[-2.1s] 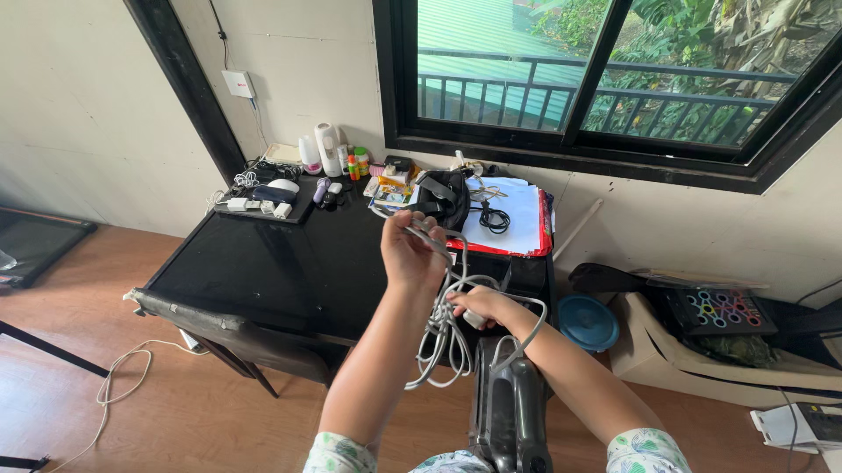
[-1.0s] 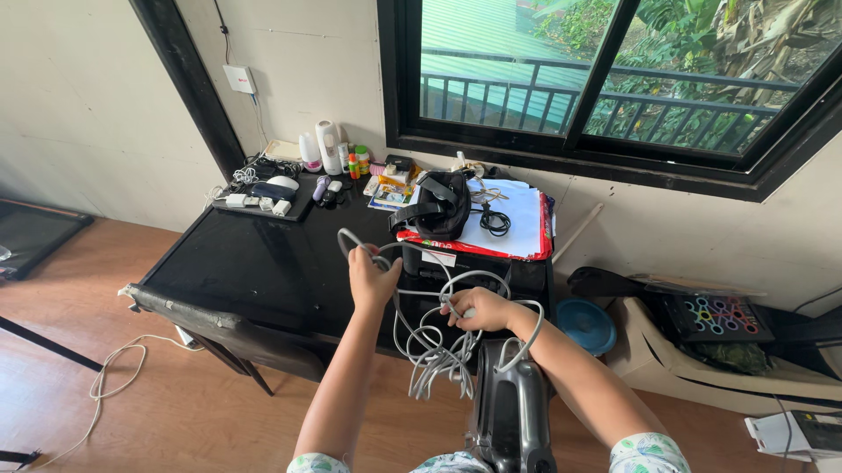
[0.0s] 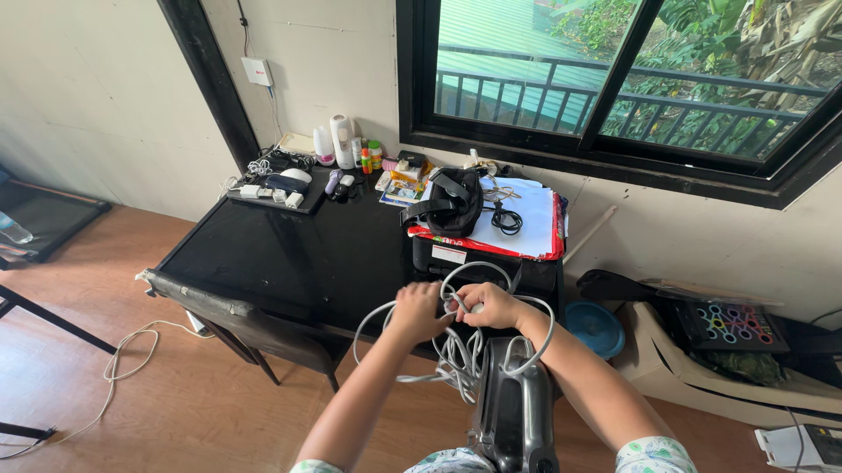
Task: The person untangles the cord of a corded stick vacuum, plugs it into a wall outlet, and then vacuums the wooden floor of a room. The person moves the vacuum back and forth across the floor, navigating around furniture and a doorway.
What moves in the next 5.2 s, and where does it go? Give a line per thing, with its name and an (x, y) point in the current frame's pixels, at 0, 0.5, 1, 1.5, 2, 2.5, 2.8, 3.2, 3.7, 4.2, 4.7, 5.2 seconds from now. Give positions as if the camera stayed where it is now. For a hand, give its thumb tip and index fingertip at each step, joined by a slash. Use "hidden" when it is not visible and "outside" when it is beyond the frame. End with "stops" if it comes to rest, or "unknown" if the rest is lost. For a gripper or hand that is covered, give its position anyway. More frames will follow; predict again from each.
grey power cord with plug: (451, 348) (453, 352) (461, 339) (452, 345) (430, 352) (457, 351) (442, 347) (459, 338) (435, 337) (455, 324) (456, 333) (484, 343)
white plug adapter: (476, 309) hidden hidden hidden (477, 307) (482, 307) (485, 307) (482, 316) (481, 295) (482, 288) (487, 302) (498, 299)
left hand: (452, 317)/(435, 275) (450, 327)/(451, 312) (430, 295)/(432, 301) (399, 287)/(395, 276) (414, 318)/(405, 309) (462, 331)/(457, 314) (438, 315)/(431, 313) (418, 296)/(416, 311) (307, 286)/(331, 298) (368, 375)/(381, 366) (436, 342)/(427, 303) (484, 367)/(481, 355)
right hand: (466, 321)/(462, 322) (464, 306)/(462, 303) (469, 321)/(467, 322) (468, 312)/(471, 310) (463, 295)/(465, 291) (457, 313)/(464, 305) (466, 276)/(468, 286) (458, 293)/(475, 311) (475, 267)/(475, 283) (482, 269)/(480, 278) (489, 285)/(479, 288) (508, 282)/(495, 288)

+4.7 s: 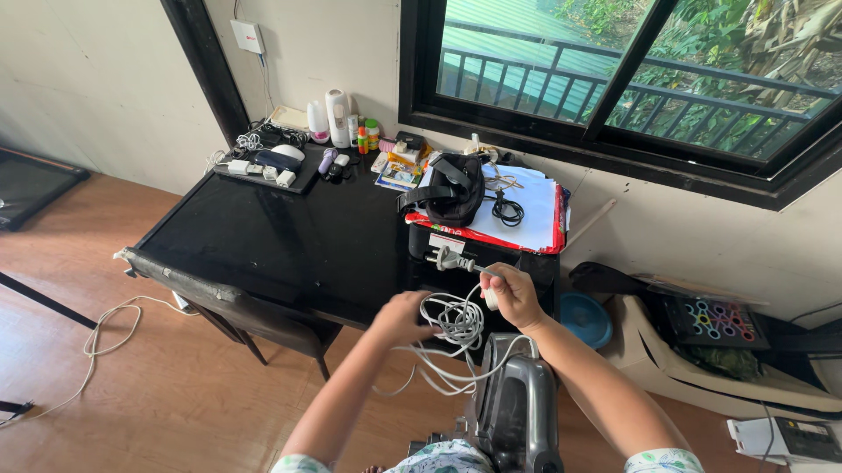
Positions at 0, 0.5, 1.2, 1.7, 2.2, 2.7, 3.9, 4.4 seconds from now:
grey power cord with plug: (458, 326) (485, 337) (475, 362) (458, 319) (443, 328) (447, 324) (400, 272) (425, 322)
left hand: (436, 333)/(428, 294) (483, 359)/(480, 347) (482, 377)/(489, 360) (448, 322)/(458, 316) (449, 295)/(449, 281) (448, 276)/(445, 262) (345, 248)/(347, 248) (390, 308)/(396, 306)
right hand: (494, 281)/(483, 282) (514, 278)/(499, 283) (514, 278)/(499, 283) (502, 266)/(487, 276) (474, 270)/(465, 287) (464, 289)/(452, 292) (481, 265)/(482, 264) (473, 275)/(473, 273)

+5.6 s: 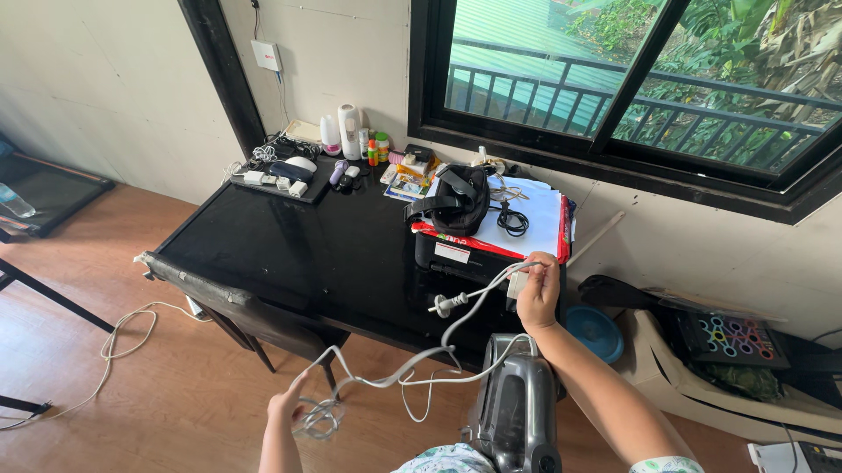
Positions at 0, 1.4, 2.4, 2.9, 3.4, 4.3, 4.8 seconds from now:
grey power cord with plug: (401, 368) (470, 370) (457, 367) (450, 358) (422, 345) (424, 354) (444, 375)
left hand: (311, 371)/(302, 400) (472, 361)/(466, 362) (457, 311)/(460, 320) (424, 296)/(424, 298) (336, 305)/(344, 316) (373, 345)/(366, 355) (451, 364)/(447, 353)
right hand: (537, 266)/(528, 262) (520, 269)/(519, 268) (477, 331)/(468, 304) (497, 283)/(492, 275) (536, 258)/(526, 260) (525, 270)/(510, 274) (527, 275)/(509, 272)

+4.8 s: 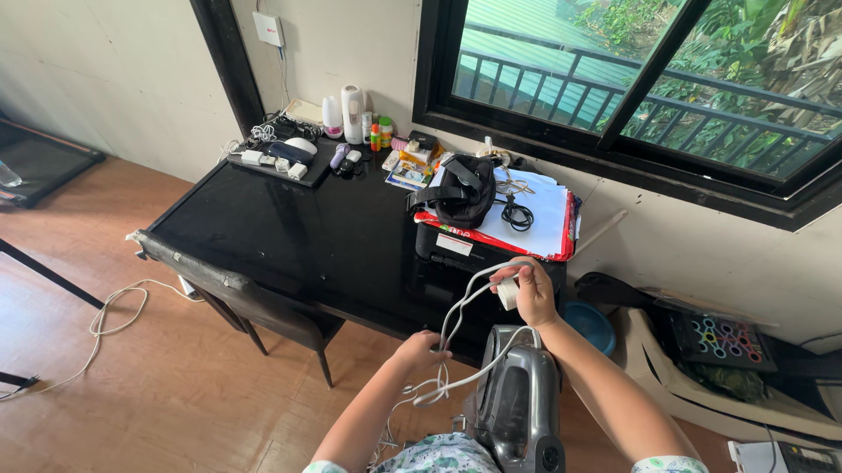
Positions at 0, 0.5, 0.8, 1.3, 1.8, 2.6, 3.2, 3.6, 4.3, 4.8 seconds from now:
grey power cord with plug: (442, 368) (420, 367) (427, 373) (428, 368) (413, 378) (415, 382) (413, 380) (410, 374) (416, 377) (418, 377)
white plug adapter: (508, 293) (515, 292) (502, 306) (497, 298) (495, 289) (490, 296) (493, 305) (482, 307) (474, 313) (470, 314)
left hand: (448, 357)/(443, 346) (391, 312)/(390, 322) (320, 296)/(345, 288) (417, 282)/(389, 255) (449, 287)/(420, 254) (465, 287)/(423, 250) (469, 305)/(456, 261) (456, 296)/(452, 262) (417, 294)/(431, 275) (407, 283)/(419, 273)
right hand: (525, 269)/(508, 266) (530, 267)/(514, 273) (494, 273)/(490, 289) (490, 269)/(490, 256) (507, 283)/(496, 266) (494, 272)/(481, 284) (498, 271)/(480, 293) (490, 301)/(469, 295) (484, 324)/(471, 301) (477, 322)/(466, 304)

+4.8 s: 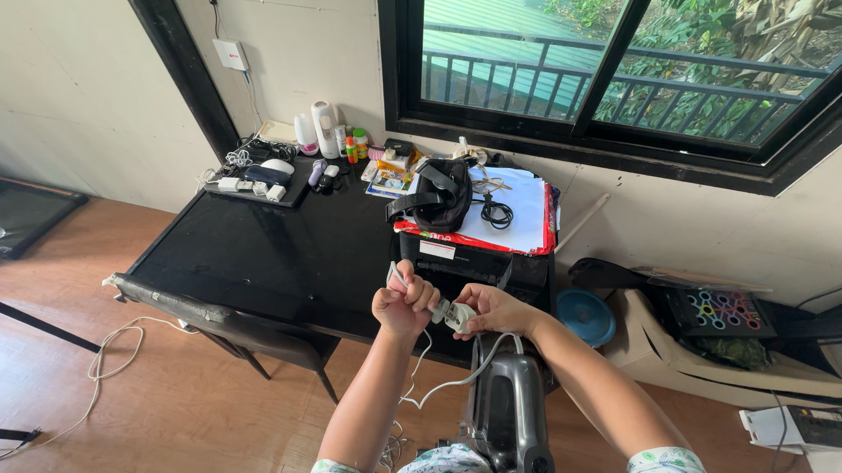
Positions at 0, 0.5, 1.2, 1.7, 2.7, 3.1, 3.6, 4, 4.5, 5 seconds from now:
white plug adapter: (460, 317) (465, 306) (467, 310) (469, 302) (469, 305) (479, 292) (469, 299) (471, 300) (472, 295) (477, 279)
left hand: (393, 292)/(405, 280) (401, 295)/(404, 265) (421, 305)/(417, 270) (418, 269)/(418, 267) (429, 263)/(430, 267) (357, 234)/(359, 260) (410, 262)/(418, 274) (416, 272)/(422, 282) (413, 262)/(424, 281) (451, 279)/(453, 268)
right hand: (467, 324)/(456, 306) (473, 314)/(461, 294) (473, 321)/(463, 297) (471, 310)/(467, 291) (480, 306)/(460, 289) (485, 292)/(471, 277) (477, 302)/(462, 286) (478, 301)/(462, 286) (478, 295)/(463, 280) (483, 289)/(471, 267)

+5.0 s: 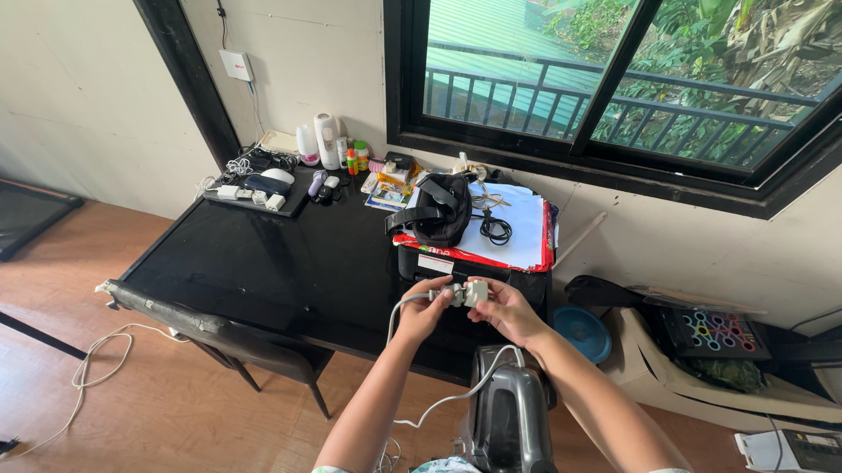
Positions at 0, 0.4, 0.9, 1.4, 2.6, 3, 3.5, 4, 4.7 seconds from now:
grey stick vacuum: (509, 411) (509, 411) (509, 411) (509, 411) (533, 432) outside outside outside outside
grey power cord with plug: (414, 415) (413, 414) (417, 414) (416, 412) (461, 392) (422, 456) outside outside outside
white plug adapter: (476, 293) (472, 297) (474, 294) (472, 297) (545, 277) (549, 283) (616, 394) outside outside
left hand: (450, 292)/(453, 282) (442, 286)/(442, 297) (437, 283)/(446, 293) (438, 283)/(446, 296) (529, 453)/(509, 440) (559, 460)/(559, 460) outside outside outside
right hand: (482, 303)/(470, 281) (471, 310)/(465, 285) (472, 309)/(470, 282) (469, 314)/(467, 286) (525, 279)/(543, 269) (528, 287)/(553, 275) (595, 402)/(613, 375) outside outside

